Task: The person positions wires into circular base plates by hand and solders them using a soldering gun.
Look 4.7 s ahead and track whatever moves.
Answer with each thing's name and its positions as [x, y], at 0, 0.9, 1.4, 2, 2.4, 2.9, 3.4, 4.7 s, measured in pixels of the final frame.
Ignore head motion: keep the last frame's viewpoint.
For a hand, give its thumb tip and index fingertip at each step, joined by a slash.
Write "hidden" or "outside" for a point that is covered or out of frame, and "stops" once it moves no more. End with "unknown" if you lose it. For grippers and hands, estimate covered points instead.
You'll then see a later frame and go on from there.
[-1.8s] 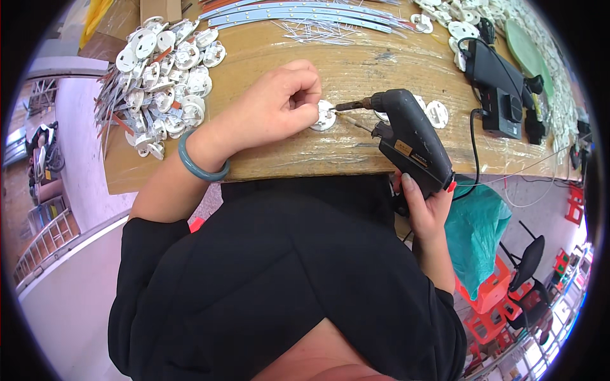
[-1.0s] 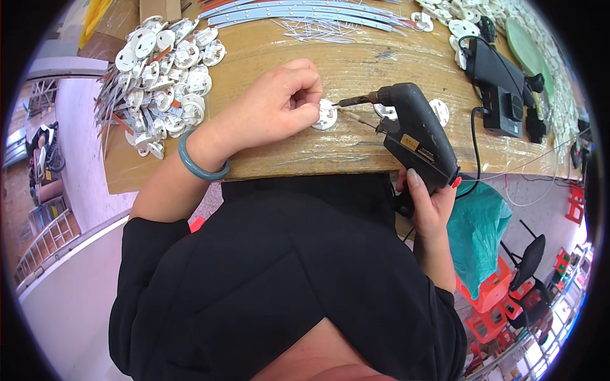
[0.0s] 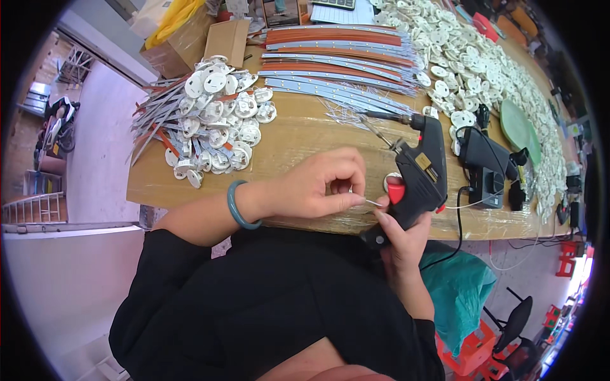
black soldering gun: [421, 176] [409, 168] [434, 182] [439, 199] [436, 199] [433, 199] [428, 206] [408, 210]
short thin white wire: [369, 201] [365, 203] [357, 198] [347, 191] [341, 187] [337, 185] [334, 181] [337, 176]
left hand: [356, 202]/[352, 197] [356, 209]/[364, 200] [349, 208]/[350, 201] [344, 193]/[344, 188] [344, 193]/[343, 189] [339, 189]/[340, 185] [339, 182]/[339, 178] [340, 180]/[338, 175]
right hand: [379, 217]/[403, 180] [366, 206]/[393, 173] [401, 209]/[417, 187] [414, 226]/[420, 204] [414, 225]/[418, 204] [413, 227]/[415, 207] [410, 235]/[412, 217] [394, 240]/[407, 218]

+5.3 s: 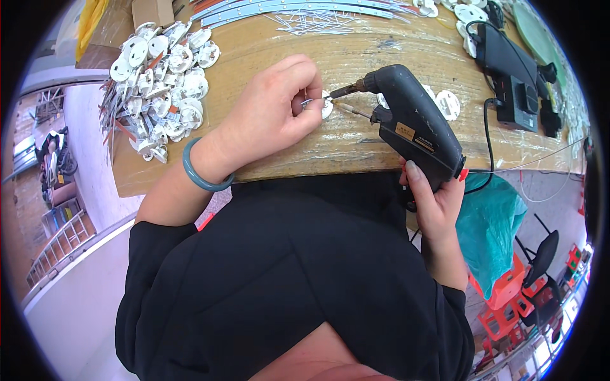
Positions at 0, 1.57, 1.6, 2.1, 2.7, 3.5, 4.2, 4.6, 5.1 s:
black soldering gun: [417, 129] [435, 122] [435, 121] [435, 123] [435, 122] [435, 125] [427, 127] [422, 126] [421, 125]
right hand: [404, 171]/[418, 140] [425, 158]/[421, 137] [425, 158]/[421, 137] [424, 159]/[425, 136] [425, 159]/[421, 141] [423, 161]/[424, 138] [419, 166]/[420, 145] [409, 168]/[419, 139] [407, 170]/[419, 140]

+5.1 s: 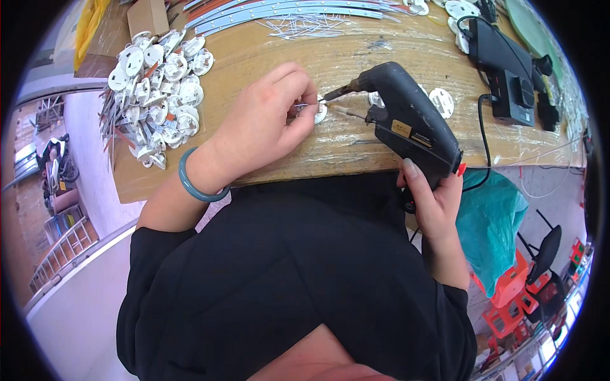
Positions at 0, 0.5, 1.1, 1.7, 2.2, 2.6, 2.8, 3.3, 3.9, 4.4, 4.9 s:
black soldering gun: [415, 124] [424, 119] [515, 111] [524, 125] [524, 122] [523, 119] [522, 116] [523, 116] [520, 111] [486, 85] [460, 85]
white round base plate: [315, 110] [315, 110] [327, 105] [388, 100] stops
white round base plate: [417, 7] [417, 7] [417, 7] [417, 7] outside [331, 88] [316, 115] [316, 115] [316, 115] hidden hidden
short thin white wire: [304, 105] [304, 103] [318, 100] [385, 98] [385, 98] [385, 98] [385, 98] [385, 98] [385, 98] hidden hidden
short thin white wire: hidden hidden hidden hidden hidden hidden hidden hidden outside [415, 148] [403, 130]
left hand: [309, 107]/[305, 103] [310, 106]/[306, 103] [328, 110]/[323, 98] [418, 67]/[414, 40] [430, 8]/outside [333, 102]/[335, 77] [331, 98]/[325, 75] [331, 27]/[324, 23] outside [406, 144]/[404, 132] [383, 134]/[380, 119]
right hand: [402, 170]/[414, 139] [411, 163]/[417, 135] [505, 141]/[496, 115] [505, 150]/[499, 125] [508, 150]/[500, 126] [507, 148]/[501, 125] [508, 145]/[501, 123] [508, 146]/[503, 122] [509, 144]/[502, 122] [437, 147]/[455, 93] [386, 146]/[427, 92]

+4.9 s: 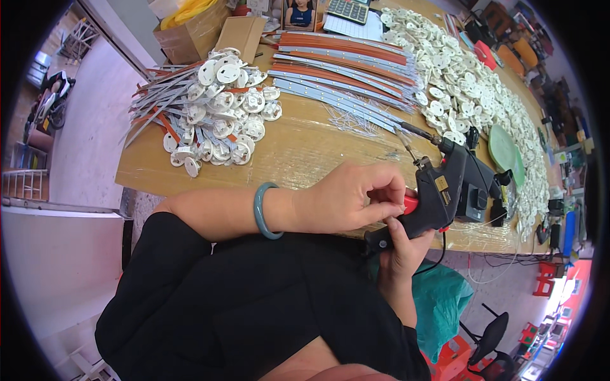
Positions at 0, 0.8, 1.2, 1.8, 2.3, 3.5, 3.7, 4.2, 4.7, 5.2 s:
black soldering gun: [438, 192] [439, 189] [442, 192] [435, 194] [439, 197] [422, 218] [423, 216] [423, 216] [422, 217] [407, 213]
short thin white wire: [402, 212] [398, 213] [392, 211] [393, 215] [394, 214] [344, 173] [345, 177] [342, 172] [338, 167] [335, 162]
left hand: [395, 211]/[397, 202] [397, 212]/[390, 200] [392, 214]/[393, 201] [384, 224]/[390, 214] [383, 218]/[388, 212] [335, 197]/[340, 190] [330, 191]/[334, 186] [339, 199]/[341, 194] [331, 207]/[331, 202] [342, 172]/[337, 169]
right hand: [388, 220]/[417, 194] [394, 219]/[414, 192] [395, 217]/[415, 193] [389, 217]/[412, 195] [393, 217]/[412, 196] [410, 238]/[409, 222] [411, 237]/[408, 220] [410, 238]/[409, 220] [408, 239]/[408, 222] [393, 238]/[396, 222]

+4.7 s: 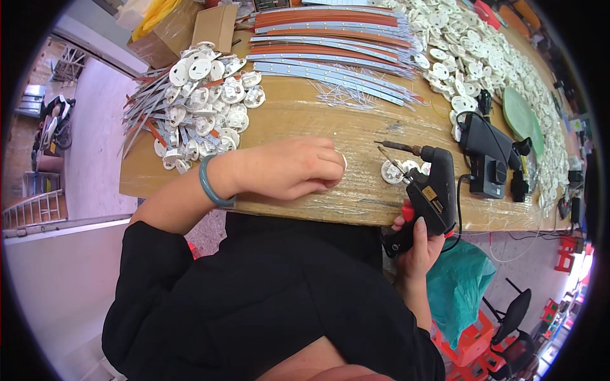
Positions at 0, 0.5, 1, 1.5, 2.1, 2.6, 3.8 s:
black soldering gun: [433, 194] [416, 191] [409, 200] [402, 198] [402, 198] [410, 195] [488, 202]
white round base plate: [336, 163] [334, 164] [334, 164] [334, 164] [334, 164] [334, 164] [415, 149]
short thin white wire: [330, 146] [326, 141] [330, 155] [329, 155] [329, 155] [329, 154] [411, 134]
left hand: [326, 192]/[325, 185] [335, 150]/[329, 148] [335, 164]/[329, 158] [333, 162]/[329, 159] [333, 163]/[328, 159] [332, 163]/[328, 158] [416, 145]/[412, 138]
right hand: [418, 220]/[418, 201] [401, 220]/[404, 201] [394, 228]/[406, 208] [388, 228]/[402, 207] [388, 230]/[399, 208] [397, 224]/[402, 206] [473, 224]/[467, 204]

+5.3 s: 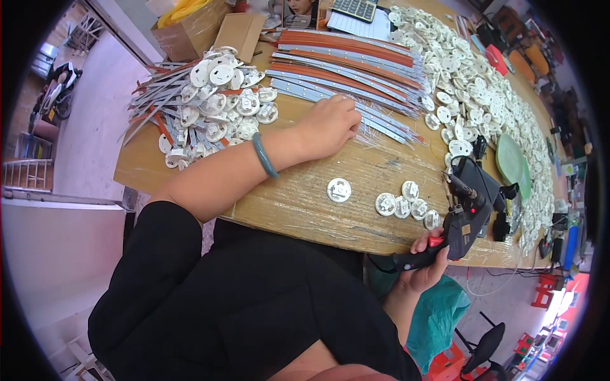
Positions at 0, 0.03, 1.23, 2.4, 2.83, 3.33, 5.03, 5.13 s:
black soldering gun: [466, 224] [466, 223] [462, 220] [438, 209] [431, 213] stops
short thin white wire: hidden hidden [394, 162] [337, 161] hidden hidden [349, 192] [350, 193]
left hand: [352, 135]/[352, 129] [353, 135]/[353, 130] [378, 168]/[393, 160] [350, 175]/[348, 172] [341, 211]/[345, 204] [326, 216]/[333, 210] [342, 191]/[344, 187] [341, 191]/[344, 187]
right hand: [446, 250]/[443, 232] [446, 250]/[443, 232] [422, 240]/[441, 221] [409, 233]/[422, 212] [407, 236]/[417, 216] stops

